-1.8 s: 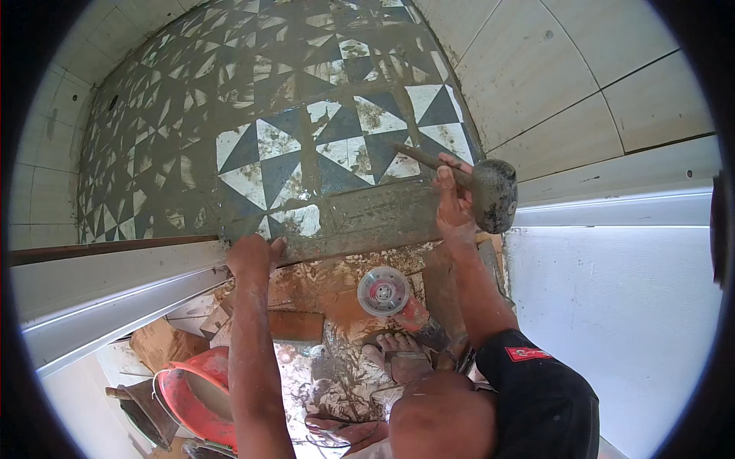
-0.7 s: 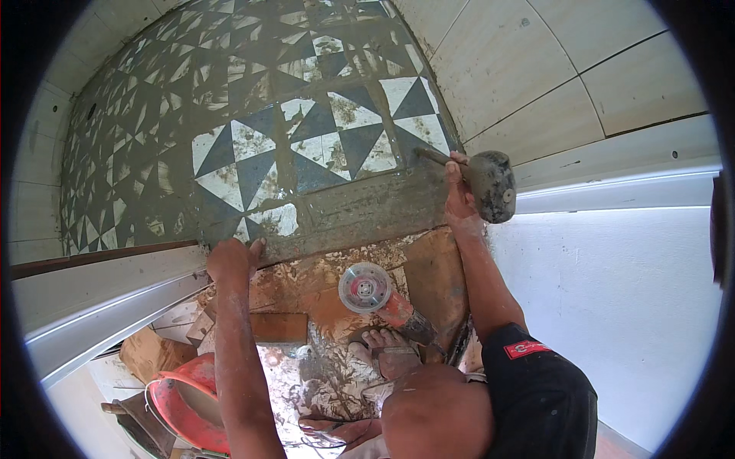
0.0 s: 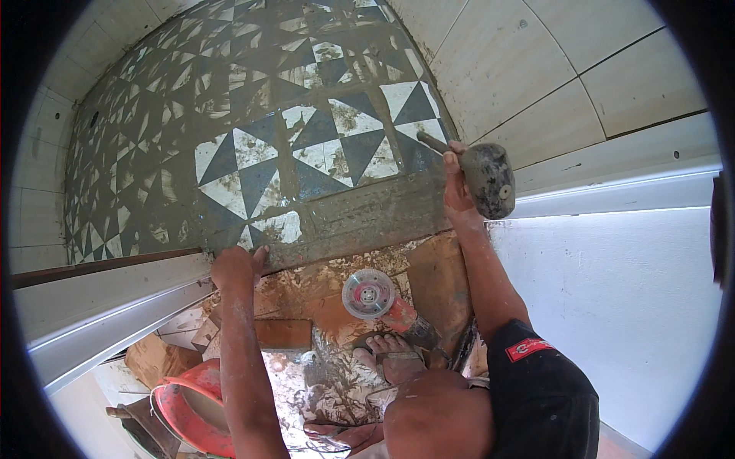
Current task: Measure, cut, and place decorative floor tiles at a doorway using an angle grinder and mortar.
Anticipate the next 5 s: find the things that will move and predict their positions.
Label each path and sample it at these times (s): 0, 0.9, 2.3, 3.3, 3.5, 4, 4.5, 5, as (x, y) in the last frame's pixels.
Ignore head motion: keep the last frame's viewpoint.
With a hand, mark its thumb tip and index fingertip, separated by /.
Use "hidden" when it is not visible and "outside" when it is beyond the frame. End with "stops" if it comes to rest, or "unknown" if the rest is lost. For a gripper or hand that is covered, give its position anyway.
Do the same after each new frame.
rubber mallet with wooden handle: (479, 174) (465, 133) (482, 146) (448, 92) (455, 86) (449, 79) (454, 83) (497, 148)
right hand: (449, 158)/(450, 153) (430, 118)/(434, 115) (447, 134)/(449, 126) (422, 91)/(426, 87) (426, 85)/(429, 84) (420, 79)/(424, 79) (420, 80)/(423, 79) (456, 126)/(457, 112)

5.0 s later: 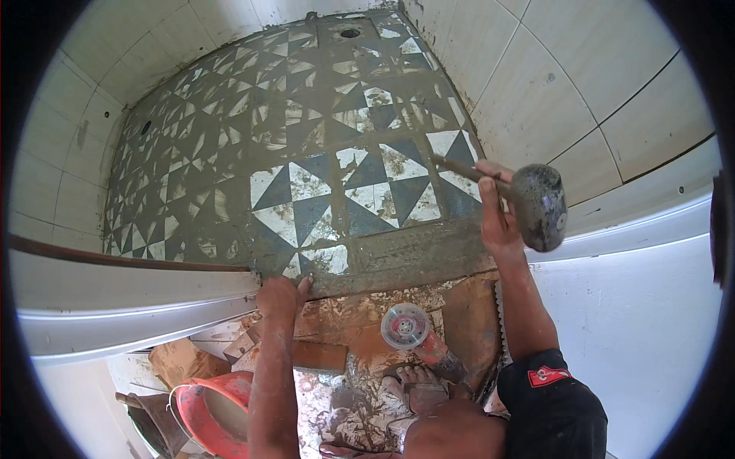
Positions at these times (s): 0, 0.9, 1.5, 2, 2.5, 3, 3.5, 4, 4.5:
rubber mallet with wooden handle: (523, 199) (307, 370) (154, 373) (200, 332) (230, 339) (241, 352) stops
left hand: (309, 283)/(283, 292) outside outside outside/(223, 455) outside/(222, 438) (238, 371)/(242, 370) (220, 394)/(221, 391) (228, 396)/(227, 397) (217, 397)/(216, 400)
right hand: (489, 179)/(490, 166) (343, 386)/(328, 373) (161, 369)/(171, 362) (209, 331)/(216, 325) (244, 339)/(247, 327) (279, 369)/(278, 365) (249, 402)/(249, 398) (257, 446)/(261, 440) (326, 453)/(319, 445)

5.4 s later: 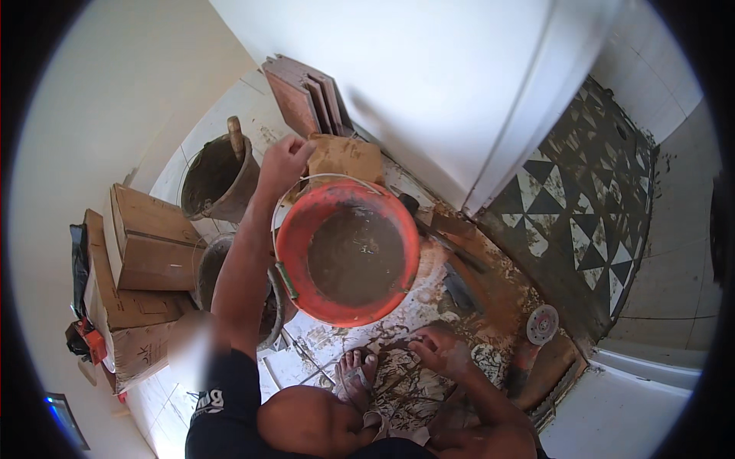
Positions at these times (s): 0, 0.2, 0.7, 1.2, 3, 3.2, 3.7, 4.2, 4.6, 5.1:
cut tile with black and white triangles: hidden hidden (181, 421) (203, 428) (234, 363) (514, 275) (649, 273) (606, 284) (598, 275) (599, 273)
left hand: (312, 144)/(306, 152) (318, 147)/(317, 148) (284, 374)/(282, 383) (223, 427)/(227, 435) (216, 410)/(218, 389) (407, 326)/(405, 302) (601, 288)/(595, 265) (537, 271)/(536, 260) (531, 279)/(534, 267) (536, 273)/(531, 264)
right hand: (412, 349)/(419, 338) (422, 348)/(429, 339) (460, 342)/(460, 334) (485, 294)/(490, 293) (495, 279)/(490, 261) (564, 299)/(559, 267) (628, 291)/(622, 289) (581, 290)/(580, 294) (572, 287)/(574, 290) (573, 288)/(576, 289)

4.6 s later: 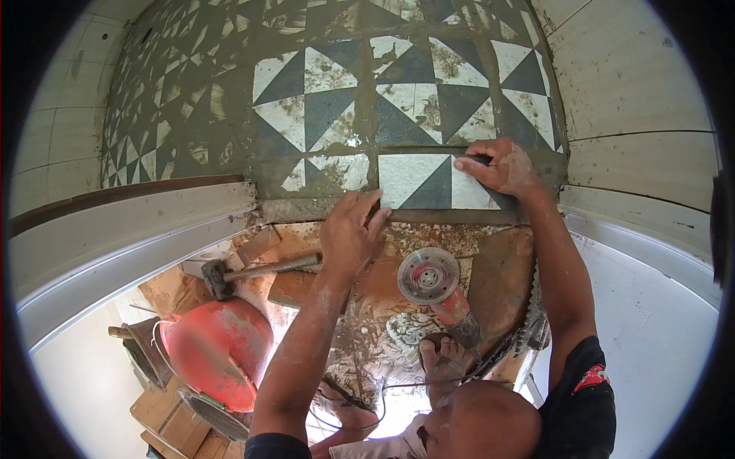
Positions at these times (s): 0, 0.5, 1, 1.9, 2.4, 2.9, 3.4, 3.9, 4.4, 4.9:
cut tile with black and white triangles: (444, 182) (445, 178) (456, 174) (464, 167) (448, 167) (444, 167) (444, 166) (458, 163) (472, 166) (480, 166)
left hand: (386, 212)/(378, 195) (387, 198)/(374, 191) (381, 195)/(370, 195) (376, 189)/(368, 190) (379, 188)/(374, 187) (379, 185)/(374, 184) (377, 188)/(372, 185) (371, 190)/(366, 187) stops
right hand: (460, 165)/(472, 158) (461, 166)/(472, 157) (489, 163)/(497, 153) (497, 181)/(505, 170) (502, 182)/(509, 172) (503, 180)/(509, 171) (502, 182)/(509, 172) (497, 182)/(506, 171) (509, 179)/(506, 170) (509, 180)/(501, 169)

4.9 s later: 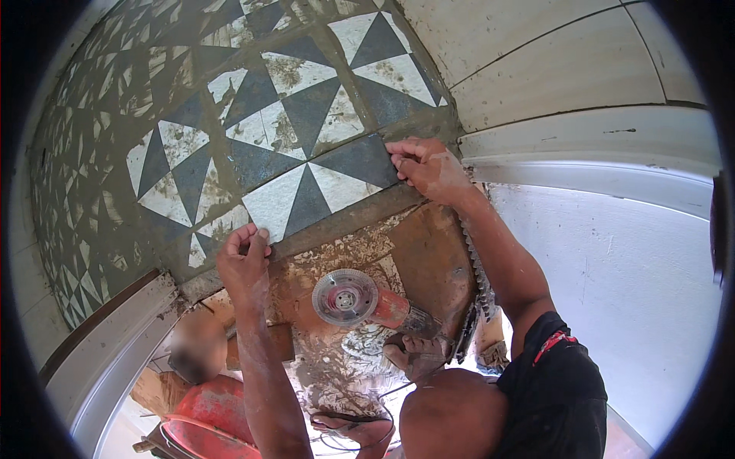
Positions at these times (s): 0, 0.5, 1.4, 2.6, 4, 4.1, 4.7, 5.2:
cut tile with black and white triangles: (318, 187) (316, 188) (318, 187) (319, 192) (340, 238) (337, 264) outside (296, 243)
left hand: (262, 230)/(259, 228) (261, 230)/(258, 230) (262, 230)/(258, 229) (262, 237)/(259, 236) (273, 320)/(263, 314) (278, 350)/(268, 345) outside (218, 267)/(206, 256)
right hand: (397, 160)/(385, 153) (398, 164)/(386, 150) (400, 186)/(392, 153) (401, 189)/(396, 160) (454, 145)/(444, 130) (461, 139)/(450, 121) outside (390, 203)/(388, 194)

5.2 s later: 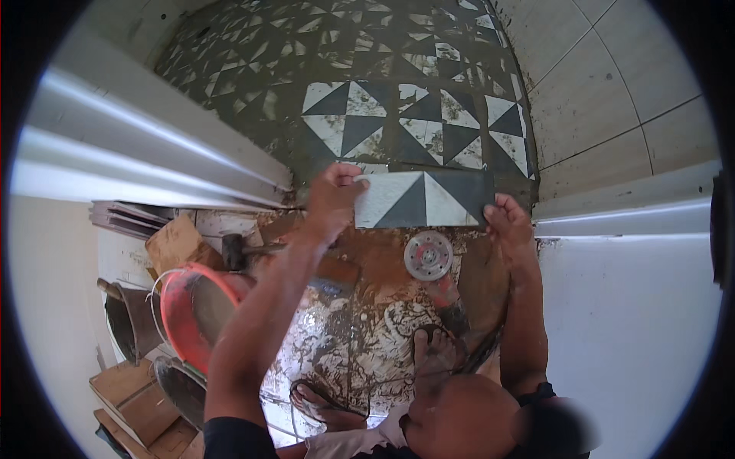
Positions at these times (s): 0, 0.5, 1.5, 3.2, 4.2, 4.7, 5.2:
cut tile with black and white triangles: (425, 200) (454, 198) (454, 208) (469, 183) (202, 347) (187, 349) (187, 349)
left hand: (366, 183)/(357, 175) (396, 206)/(390, 191) (395, 212)/(393, 204) (395, 203)/(388, 193) (243, 308)/(245, 298) (246, 299)/(249, 289) (219, 302)/(219, 294)
right hand: (488, 207)/(487, 205) (508, 204)/(501, 202) (505, 210)/(498, 207) (528, 216)/(530, 199) (221, 230)/(237, 239) (215, 236)/(233, 228) (265, 315)/(270, 309)

